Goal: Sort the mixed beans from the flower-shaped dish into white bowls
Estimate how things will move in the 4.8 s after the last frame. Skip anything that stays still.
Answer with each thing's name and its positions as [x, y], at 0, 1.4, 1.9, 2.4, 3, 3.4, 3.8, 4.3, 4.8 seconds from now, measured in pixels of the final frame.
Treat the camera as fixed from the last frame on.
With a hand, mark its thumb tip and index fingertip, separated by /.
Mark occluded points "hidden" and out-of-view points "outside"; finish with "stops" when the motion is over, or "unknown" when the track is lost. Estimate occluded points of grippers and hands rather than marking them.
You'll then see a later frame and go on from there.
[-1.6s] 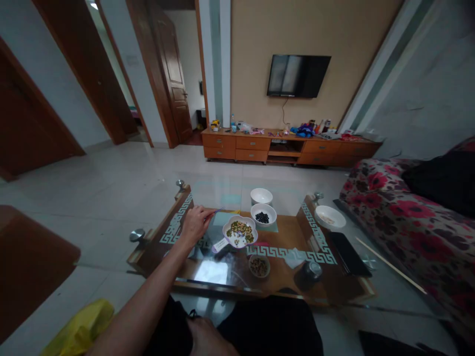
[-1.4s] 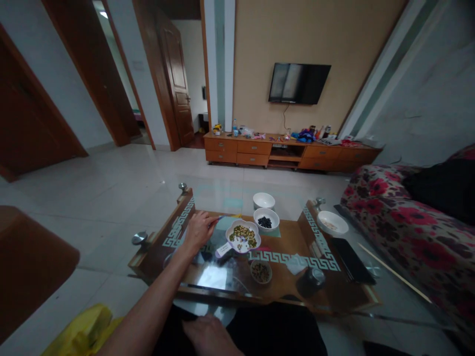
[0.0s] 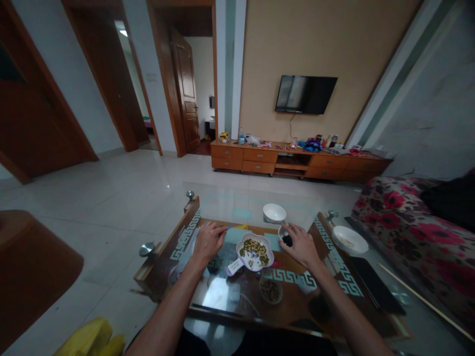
blue tweezers: [226, 228] [240, 225] [235, 223] [238, 223] [253, 220] [249, 219] [245, 223] [236, 233] [242, 244]
white bowl of black beans: [287, 237] [318, 210] [328, 214] [329, 213] [338, 219] stops
nearly empty white bowl: [275, 214] [275, 214] [275, 214] [275, 214] [269, 211] [269, 219] [271, 227] [272, 232] [277, 232]
left hand: [224, 231]/[227, 230] [240, 228]/[243, 227] [234, 225]/[236, 224] [236, 227]/[238, 225] [248, 224]/[250, 224] [245, 227]/[246, 227] [241, 229]/[241, 228] [233, 237]/[233, 238] [239, 242]/[237, 246]
right hand: [282, 239]/[282, 226] [309, 213]/[315, 204] [321, 218]/[327, 208] [318, 215]/[324, 206] [262, 215]/[268, 202] [264, 219]/[268, 211] [267, 226]/[269, 218] [270, 224]/[271, 218] [290, 233]/[287, 227]

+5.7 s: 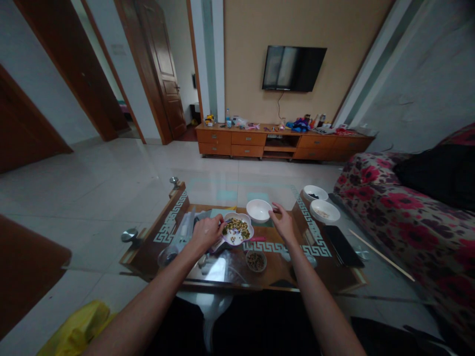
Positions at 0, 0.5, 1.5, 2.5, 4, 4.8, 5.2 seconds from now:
blue tweezers: [225, 222] [228, 222] [228, 221] [235, 213] [224, 218] stops
left hand: [225, 223]/[220, 223] [227, 222]/[222, 223] [227, 221]/[223, 223] [234, 212]/[232, 213] [225, 218]/[222, 220] stops
right hand: [270, 211]/[272, 204] [291, 207]/[286, 204] [291, 207]/[286, 205] [290, 207]/[285, 205] [286, 208]/[282, 205] stops

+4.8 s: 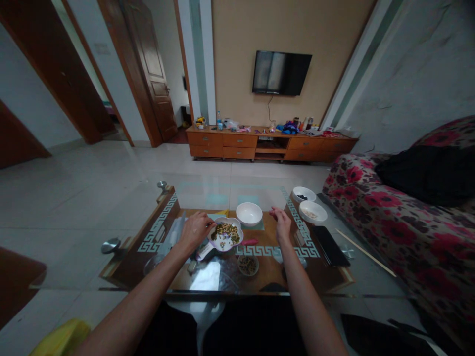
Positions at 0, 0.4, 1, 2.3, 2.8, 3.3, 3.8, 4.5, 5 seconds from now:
blue tweezers: [216, 226] [217, 225] [215, 224] [236, 214] [218, 224] [216, 235] [220, 234] stops
left hand: [214, 223]/[214, 226] [214, 224]/[214, 226] [215, 222]/[214, 225] [232, 215]/[231, 217] [216, 221]/[214, 225] [213, 236]/[213, 236] [218, 232]/[217, 233] [219, 236]/[219, 238] [218, 239]/[217, 239]

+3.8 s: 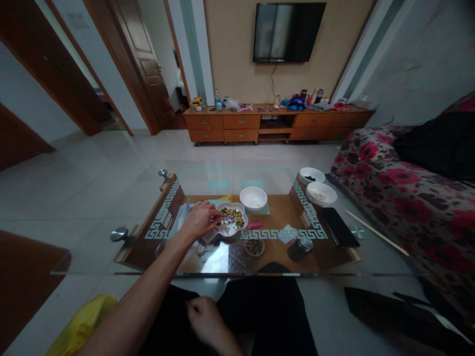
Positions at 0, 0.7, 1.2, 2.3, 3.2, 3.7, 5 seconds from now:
blue tweezers: [223, 220] [226, 219] [225, 222] [230, 220] [241, 202] [229, 211] [230, 217]
left hand: [221, 217]/[221, 219] [223, 222]/[223, 224] [222, 224]/[221, 224] [226, 221]/[226, 224] [235, 205]/[238, 204] [223, 214]/[228, 215] [226, 218]/[230, 220]
right hand: [187, 306]/[192, 322] [187, 306]/[192, 321] [186, 306]/[191, 323] [187, 306]/[192, 321] [198, 296]/[193, 310] [191, 303]/[187, 315] [190, 307]/[186, 318]

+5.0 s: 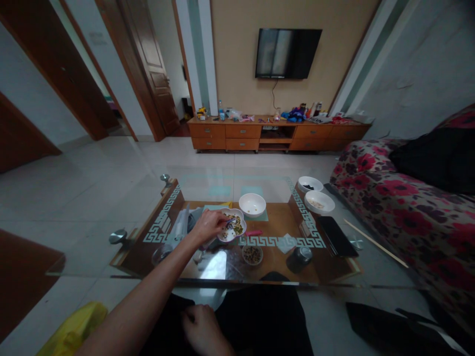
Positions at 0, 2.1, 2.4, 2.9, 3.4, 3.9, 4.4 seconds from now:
blue tweezers: [229, 222] hidden [228, 221] [240, 209] [225, 204] [222, 214] hidden
right hand: [184, 316]/[179, 329] [185, 316]/[180, 327] [184, 318]/[181, 329] [192, 313]/[188, 322] [191, 314]/[186, 325] [192, 313]/[187, 323] [188, 316]/[184, 326]

